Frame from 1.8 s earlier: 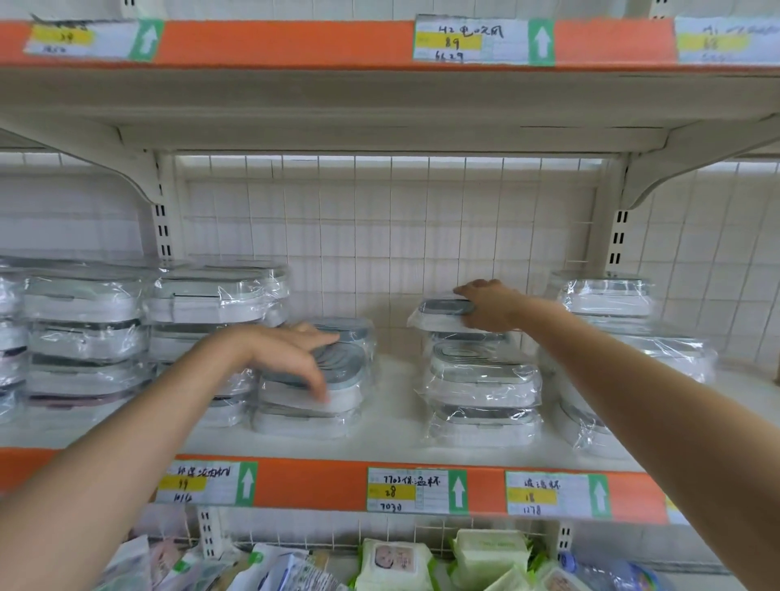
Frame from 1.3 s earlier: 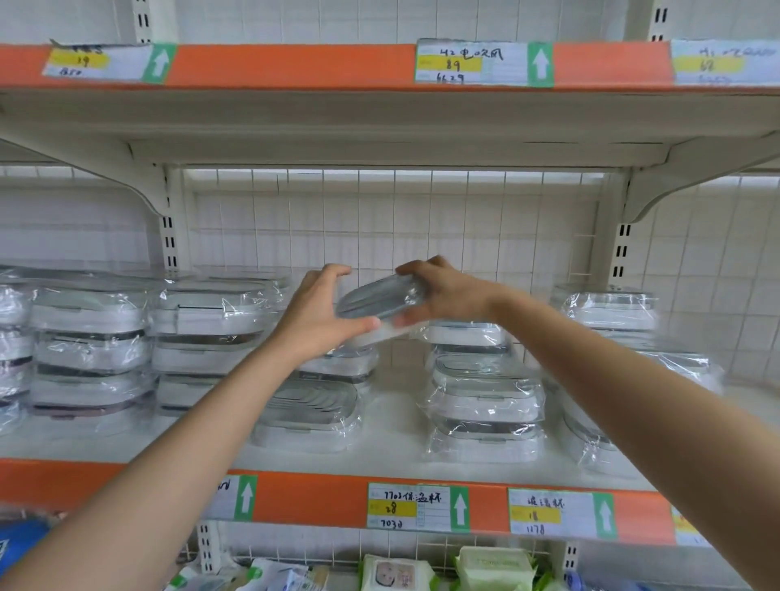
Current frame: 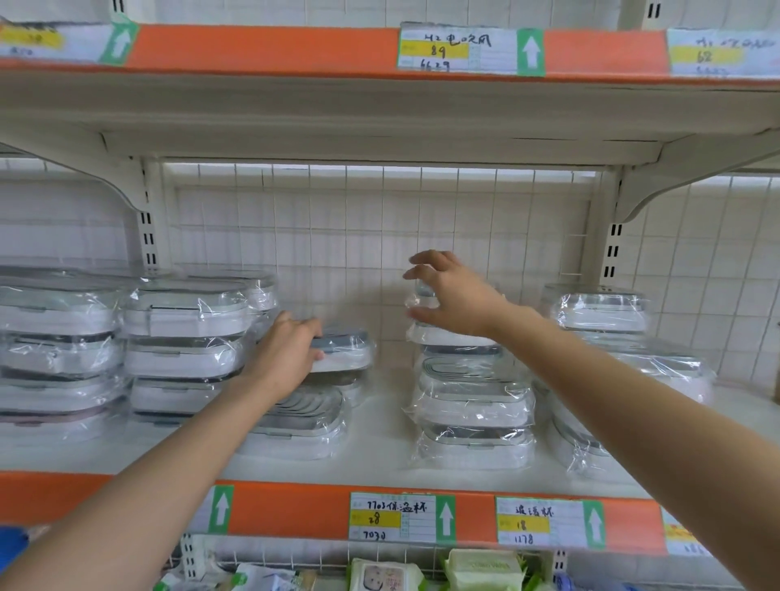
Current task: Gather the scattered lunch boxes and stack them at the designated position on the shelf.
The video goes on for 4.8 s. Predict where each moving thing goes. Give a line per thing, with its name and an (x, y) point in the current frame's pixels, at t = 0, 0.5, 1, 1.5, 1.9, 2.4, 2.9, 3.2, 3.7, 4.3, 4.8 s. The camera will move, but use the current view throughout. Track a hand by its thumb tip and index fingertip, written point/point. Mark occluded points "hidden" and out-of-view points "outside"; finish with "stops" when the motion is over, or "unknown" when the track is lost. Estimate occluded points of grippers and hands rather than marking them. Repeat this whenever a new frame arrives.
blue-lidded lunch box: (334, 351) (362, 303) (457, 265) (454, 268) (428, 264) (382, 265) (378, 256) (336, 340) (344, 382) stops
green-lidded lunch box: (341, 385) (341, 385) (341, 385) (341, 385) (329, 380) (326, 390) (329, 348) (274, 410) (285, 416) (463, 351) (479, 364)
green-lidded lunch box: (296, 424) (296, 424) (296, 424) (296, 424) (296, 424) (296, 424) (296, 424) (296, 424) (296, 424) (345, 437) (431, 293)
left hand: (322, 347)/(320, 331) (342, 318)/(334, 286) (335, 347)/(336, 329) (355, 400)/(330, 375) (354, 371)/(324, 387) (338, 404)/(347, 364) (353, 370)/(353, 308) (304, 446)/(315, 365) (281, 469)/(312, 364) (364, 459)/(361, 391) (447, 283)/(422, 265)
right hand: (405, 308)/(403, 266) (365, 322)/(370, 275) (463, 275)/(471, 247) (459, 281)/(467, 248) (430, 283)/(440, 246) (387, 279)/(393, 232) (375, 268)/(392, 230) (339, 351)/(338, 308) (322, 348)/(335, 349) (472, 356)/(459, 311) (518, 340)/(500, 295)

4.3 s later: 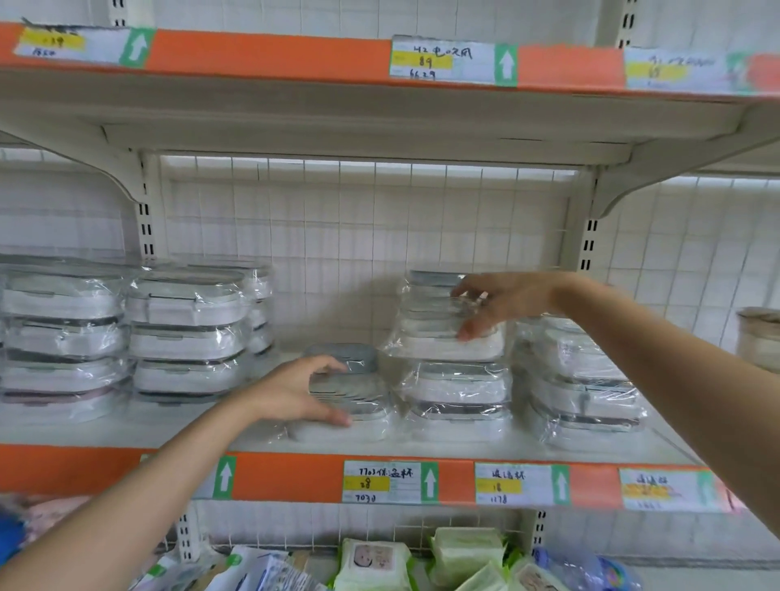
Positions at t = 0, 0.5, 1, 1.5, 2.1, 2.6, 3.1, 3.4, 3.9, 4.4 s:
green-lidded lunch box: (448, 334) (467, 346) stops
green-lidded lunch box: (341, 407) (421, 280) (480, 304) (480, 306) (605, 313) (585, 311) stops
green-lidded lunch box: (188, 299) (188, 299) (188, 299) (188, 299) (188, 299) (188, 299) (188, 299) (188, 294) (310, 288) (459, 302)
green-lidded lunch box: (188, 341) (188, 341) (188, 341) (188, 341) (188, 341) (188, 341) (188, 341) (188, 341) (189, 332) (206, 319)
left hand: (358, 428)/(354, 372) (434, 271)/(412, 255) (485, 317)/(434, 275) (466, 345)/(445, 333) (500, 350)/(490, 315) (475, 323)/(464, 307) (238, 282)/(240, 265) (145, 309)/(122, 265) (217, 368)/(217, 290) (244, 351)/(253, 289)
right hand: (456, 338)/(446, 298) (499, 323)/(484, 284) (532, 285)/(504, 266) (483, 320)/(482, 284) (613, 330)/(602, 288) (520, 309)/(510, 274) (298, 305)/(304, 274) (179, 304)/(219, 258) (291, 301)/(318, 254) (453, 317)/(450, 272)

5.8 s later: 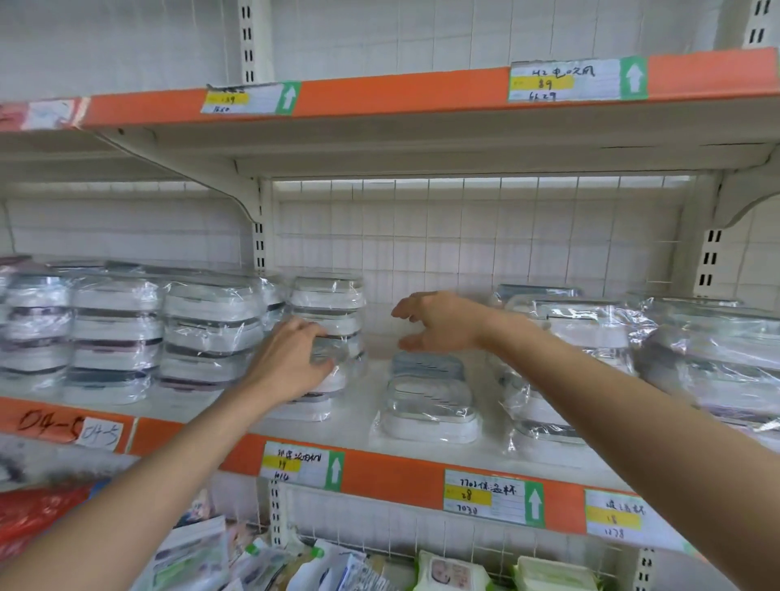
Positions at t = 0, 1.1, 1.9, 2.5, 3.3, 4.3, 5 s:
green-lidded lunch box: (307, 369) (431, 386) (423, 387) (419, 376) (432, 390) stops
blue-lidded lunch box: (300, 406) (309, 394) (325, 352) (418, 329) (417, 346) stops
green-lidded lunch box: (327, 292) (327, 292) (327, 292) (327, 292) (327, 292) (395, 310) (334, 333)
left hand: (337, 356)/(326, 324) (299, 427)/(325, 364) (325, 375)/(306, 338) (412, 347)/(396, 313) (388, 337)/(405, 309) (385, 330)/(390, 281) (326, 325)/(339, 290)
right hand: (395, 340)/(388, 306) (421, 407)/(413, 353) (385, 393)/(404, 344) (382, 360)/(414, 358) (410, 361)/(402, 350) (369, 321)/(402, 263) (338, 349)/(354, 301)

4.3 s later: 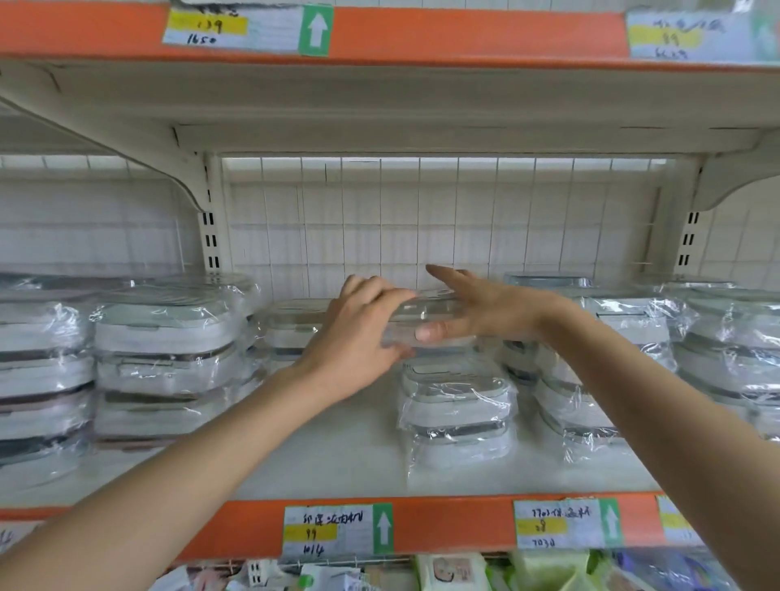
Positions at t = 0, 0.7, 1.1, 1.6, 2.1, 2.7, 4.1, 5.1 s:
green-lidded lunch box: (427, 319) (370, 360) (308, 447) (302, 456) stops
green-lidded lunch box: (299, 324) (317, 322) (310, 314) (311, 408) (312, 403) (310, 406) (448, 358) (453, 361)
blue-lidded lunch box: (283, 361) (283, 361) (283, 361) (283, 361) (318, 339) (425, 326) (416, 328) (416, 328)
blue-lidded lunch box: hidden (262, 386) (262, 386) (262, 386) (262, 386) (262, 386) (340, 371) (422, 295)
left hand: (414, 343)/(414, 283) (320, 337)/(330, 293) (312, 339)/(320, 275) (326, 437)/(340, 371) (322, 436)/(339, 374) (319, 446)/(335, 387) (327, 391)/(320, 346) (424, 299)/(394, 268)
right hand: (413, 340)/(421, 260) (371, 377)/(369, 310) (326, 451)/(334, 383) (354, 321)/(355, 303) (318, 356)/(330, 316) (429, 334)/(427, 302) (460, 387)/(428, 319) (471, 391)/(441, 327)

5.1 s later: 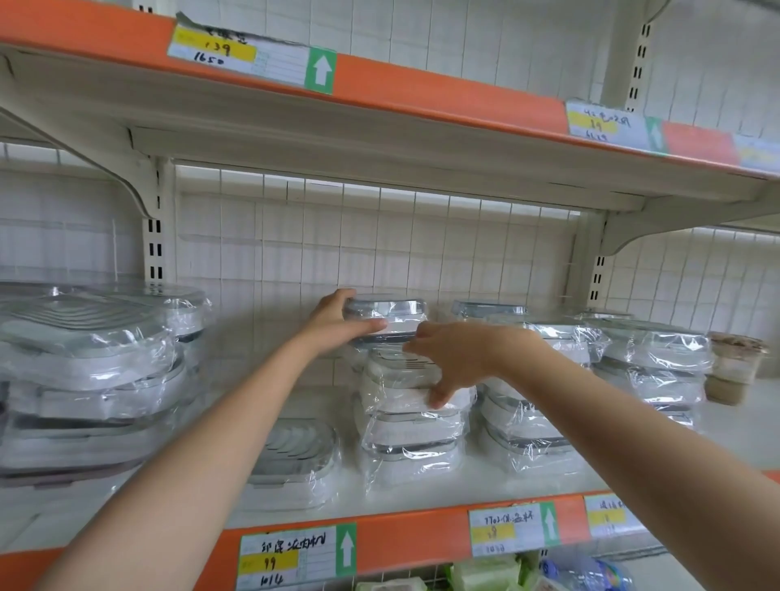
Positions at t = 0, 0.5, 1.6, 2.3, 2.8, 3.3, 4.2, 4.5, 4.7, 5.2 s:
green-lidded lunch box: (290, 463) (290, 463) (406, 337) (427, 344) stops
green-lidded lunch box: (412, 379) (418, 376) (411, 383) (429, 389) (426, 389) stops
green-lidded lunch box: (83, 341) (83, 341) (83, 341) (83, 341) (83, 341) (259, 321) (265, 465) (265, 465) (266, 445) (276, 404)
green-lidded lunch box: (97, 395) (97, 395) (97, 395) (97, 395) (97, 395) (78, 385) (265, 421) (263, 416) (263, 399) (273, 368)
left hand: (384, 320)/(354, 290) (369, 310)/(353, 295) (405, 334)/(364, 298) (386, 387)/(373, 362) (82, 275)/(97, 274) (86, 370)/(102, 297) (284, 430)/(299, 361) (215, 384)/(214, 346) (131, 317)/(129, 284) (139, 347)/(137, 291)
right hand: (429, 408)/(400, 347) (433, 404)/(413, 347) (432, 287)/(399, 272) (408, 332)/(395, 299) (135, 303)/(175, 285) (233, 330)/(265, 284) (298, 344)/(276, 322) (259, 430)/(256, 380) (262, 421)/(260, 367) (279, 369)/(275, 345)

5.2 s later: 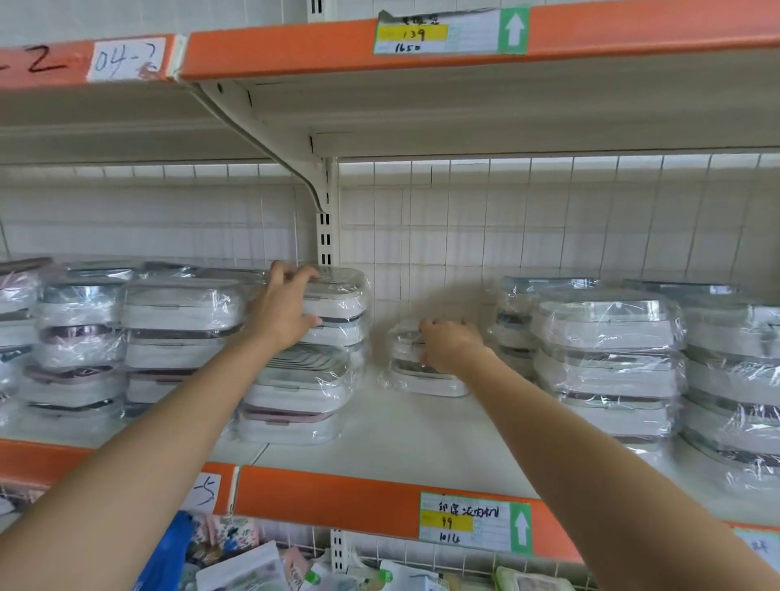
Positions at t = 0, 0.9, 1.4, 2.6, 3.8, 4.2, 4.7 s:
green-lidded lunch box: (299, 378) (299, 378) (299, 378) (302, 376) (422, 293) stops
green-lidded lunch box: (327, 292) (422, 316) stops
blue-lidded lunch box: (334, 330) (329, 320) (331, 321) (444, 423) stops
blue-lidded lunch box: (351, 357) (351, 357) (351, 357) (351, 357) (322, 339) (342, 344) (435, 395)
left hand: (321, 321)/(317, 274) (345, 340)/(326, 294) (312, 322)/(320, 298) (310, 419)/(308, 342) (359, 347)/(321, 319) (382, 341)/(342, 294) (340, 411)/(321, 388)
right hand: (430, 347)/(424, 324) (425, 320)/(431, 292) (336, 317)/(349, 280) (400, 394)/(399, 336) (413, 291)/(423, 256) (369, 369)/(364, 304) (475, 420)/(439, 358)

